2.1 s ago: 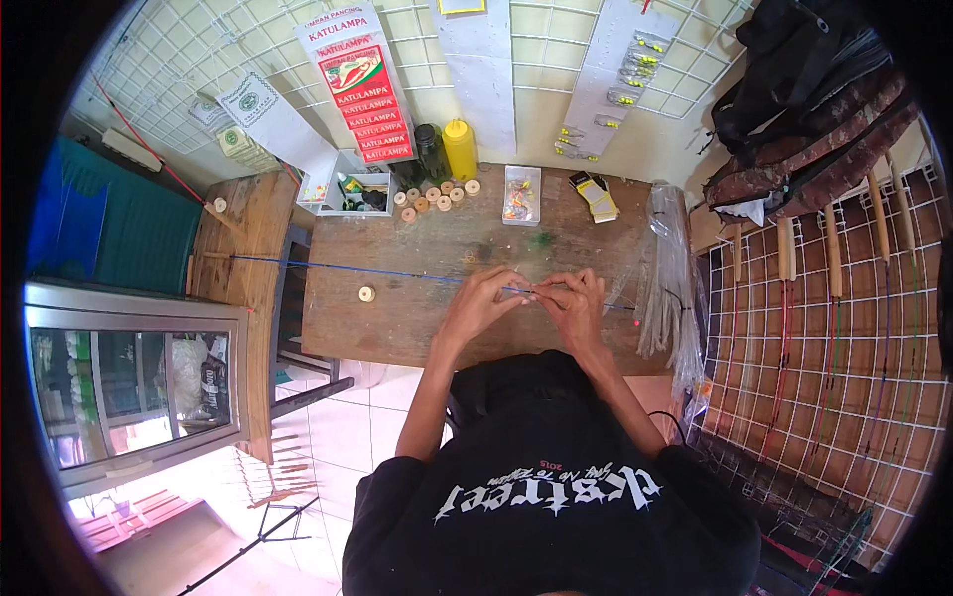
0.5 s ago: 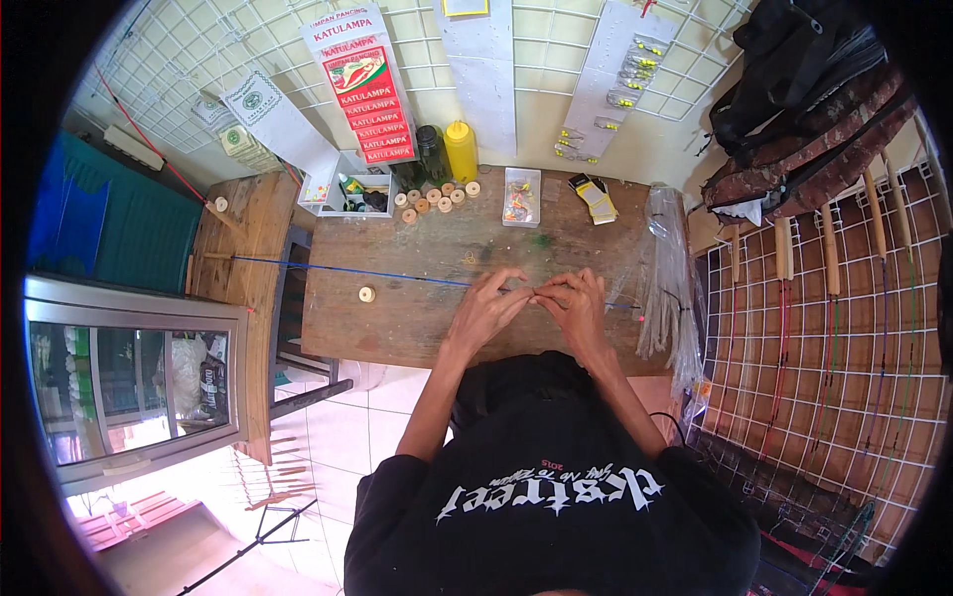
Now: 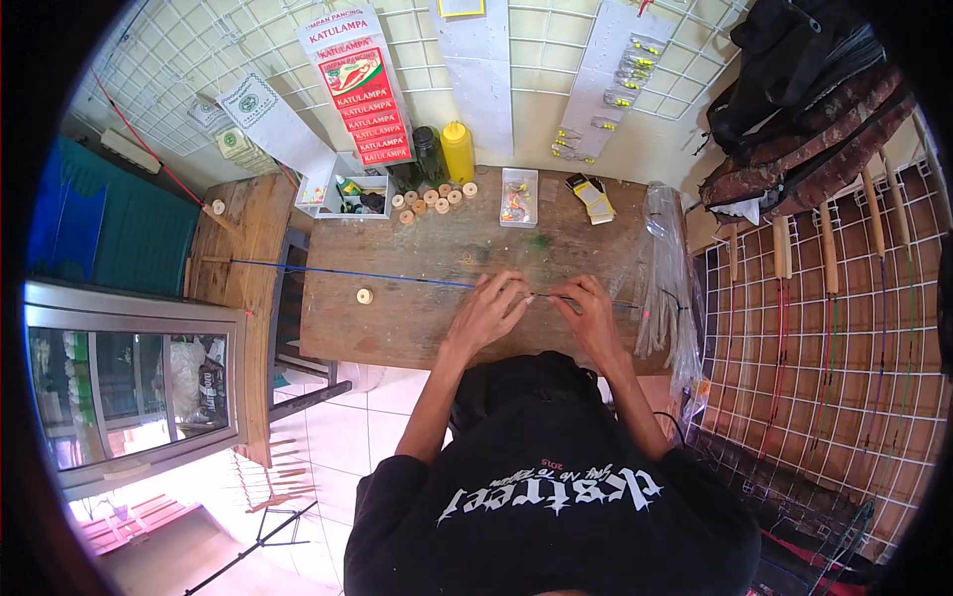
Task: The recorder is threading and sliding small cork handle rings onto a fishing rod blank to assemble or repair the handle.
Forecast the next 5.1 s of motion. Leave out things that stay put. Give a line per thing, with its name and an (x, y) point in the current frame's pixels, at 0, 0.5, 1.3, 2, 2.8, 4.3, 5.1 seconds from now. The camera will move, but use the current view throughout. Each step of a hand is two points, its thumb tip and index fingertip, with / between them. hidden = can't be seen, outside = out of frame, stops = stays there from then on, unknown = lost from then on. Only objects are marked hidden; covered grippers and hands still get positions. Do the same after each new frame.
right hand: (553, 304)/(554, 292) (543, 303)/(543, 294) (545, 301)/(547, 295) (546, 298)/(549, 293) (552, 300)/(555, 294) (541, 303)/(538, 296) (536, 305)/(530, 299)

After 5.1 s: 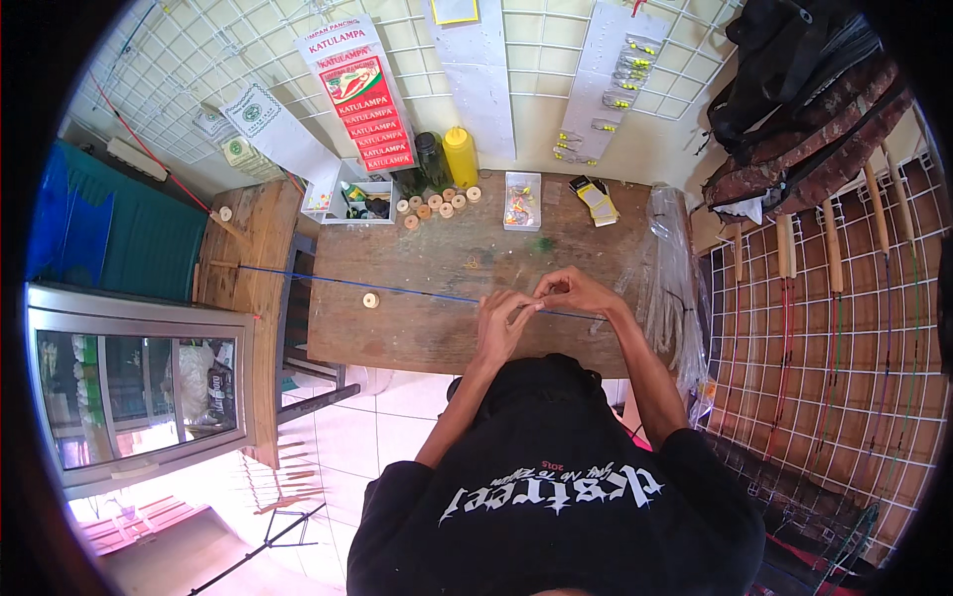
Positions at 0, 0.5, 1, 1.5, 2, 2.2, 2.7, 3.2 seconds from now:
left hand: (538, 309)/(536, 305) (534, 303)/(527, 303) (524, 288)/(526, 286) (538, 312)/(529, 294) (538, 306)/(535, 297) (534, 308)/(534, 300) stops

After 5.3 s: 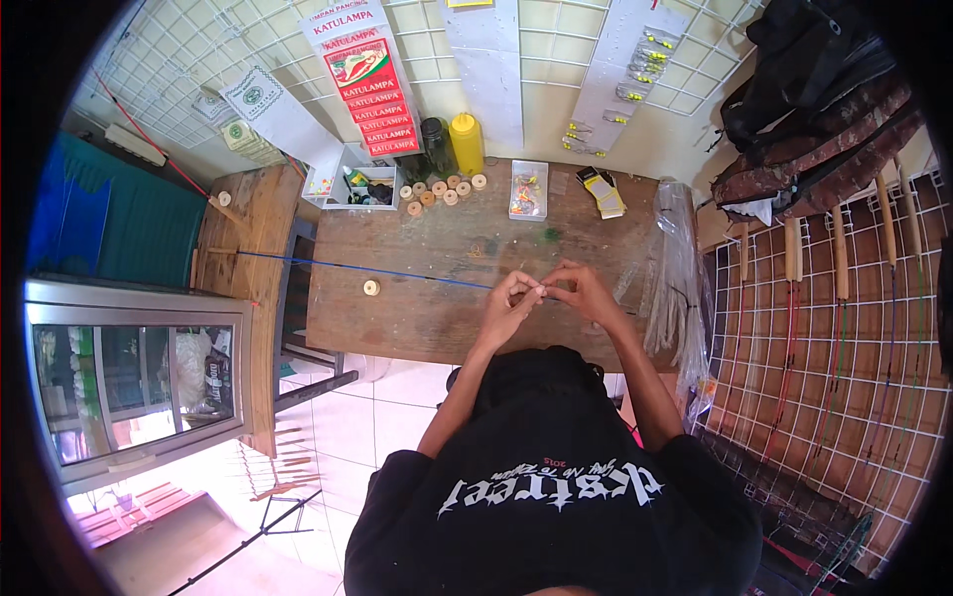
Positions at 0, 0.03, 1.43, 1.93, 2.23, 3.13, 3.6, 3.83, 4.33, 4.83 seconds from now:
left hand: (538, 287)/(533, 287) (539, 289)/(535, 288) (538, 298)/(534, 287) (533, 295)/(529, 288) (532, 297)/(529, 289) (532, 292)/(533, 285) (531, 286)/(523, 269) stops

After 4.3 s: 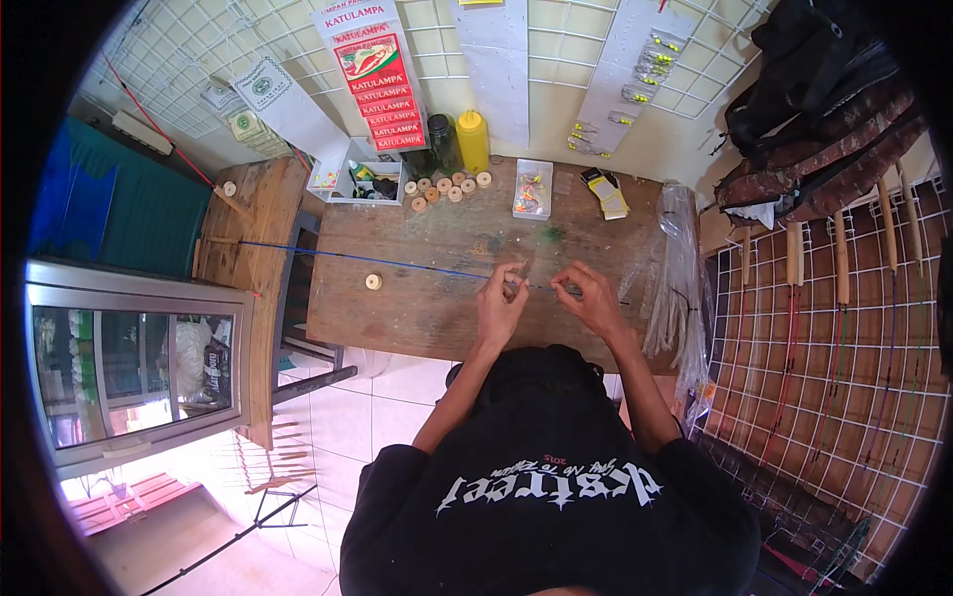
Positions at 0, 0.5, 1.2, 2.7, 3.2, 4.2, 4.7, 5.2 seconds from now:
thin blue fishing rod with wooden handle: (426, 268) (425, 266) (430, 259) (441, 219) (442, 219) (446, 206) stops
left hand: (524, 284)/(518, 265) (525, 284)/(520, 265) (495, 274)/(492, 267) (438, 225)/(439, 214) (436, 225)/(438, 214) (434, 216)/(436, 205) (438, 218)/(440, 204) (450, 220)/(447, 207)
right hand: (558, 287)/(560, 282) (562, 288)/(564, 282) (584, 275)/(583, 268) (639, 231)/(636, 228) (667, 225)/(663, 214) (657, 232)/(655, 225) (664, 230)/(662, 225) (676, 224)/(670, 222)

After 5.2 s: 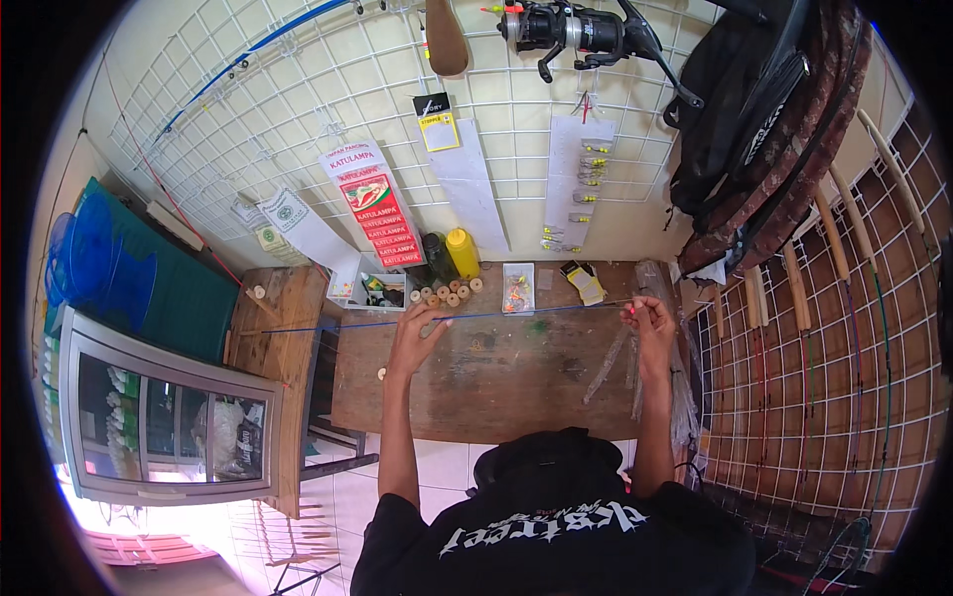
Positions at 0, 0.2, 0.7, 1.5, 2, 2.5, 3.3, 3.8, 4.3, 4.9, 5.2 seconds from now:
thin blue fishing rod with wooden handle: (444, 317) (443, 316) (439, 314) (431, 310) (417, 319) (412, 322) (389, 288) (370, 268) (375, 255) (393, 185) (434, 154)
left hand: (446, 325)/(443, 314) (446, 325)/(442, 315) (447, 316)/(441, 313) (438, 317)/(435, 309) (416, 310)/(412, 307) (411, 312)/(407, 310) (380, 299)/(380, 290) (343, 289)/(343, 282) (342, 278)/(342, 267) (395, 198)/(397, 189) (413, 173)/(422, 165)
right hand: (637, 302)/(633, 300) (635, 302)/(632, 298) (629, 305)/(627, 300) (620, 303)/(615, 297) (628, 294)/(630, 286) (609, 292)/(614, 275) (579, 226)/(584, 213) (615, 195)/(622, 176) (636, 206)/(670, 160) (397, 273)/(398, 238) (376, 281)/(373, 247)

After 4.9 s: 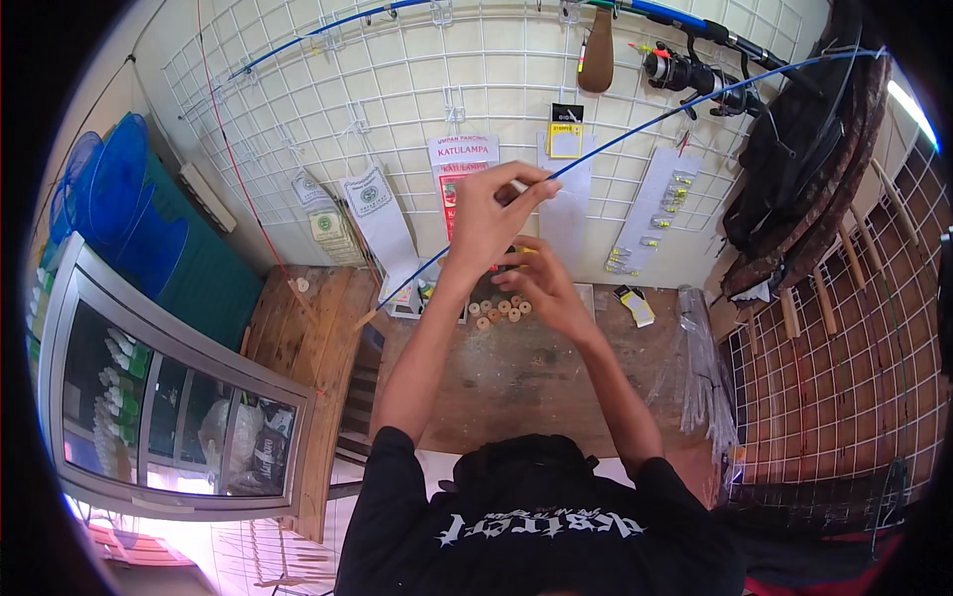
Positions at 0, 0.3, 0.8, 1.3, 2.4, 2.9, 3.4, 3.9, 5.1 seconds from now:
thin blue fishing rod with wooden handle: (548, 179) (584, 160) (520, 134) (545, 116) (552, 98) (542, 73) (543, 43) (553, 30) (556, 40)
left hand: (552, 191)/(549, 185) (594, 169)/(591, 166) (518, 134)/(522, 115) (509, 301)/(503, 276) (511, 310)/(505, 293) (532, 109)/(522, 94) outside outside (569, 29)/(555, 16)
right hand: (515, 271)/(515, 237) (477, 280)/(478, 245) (507, 256)/(503, 238) (523, 257)/(520, 238) (549, 211)/(554, 197) (541, 54)/(556, 60) (549, 55)/(553, 57) (547, 70)/(555, 70) outside

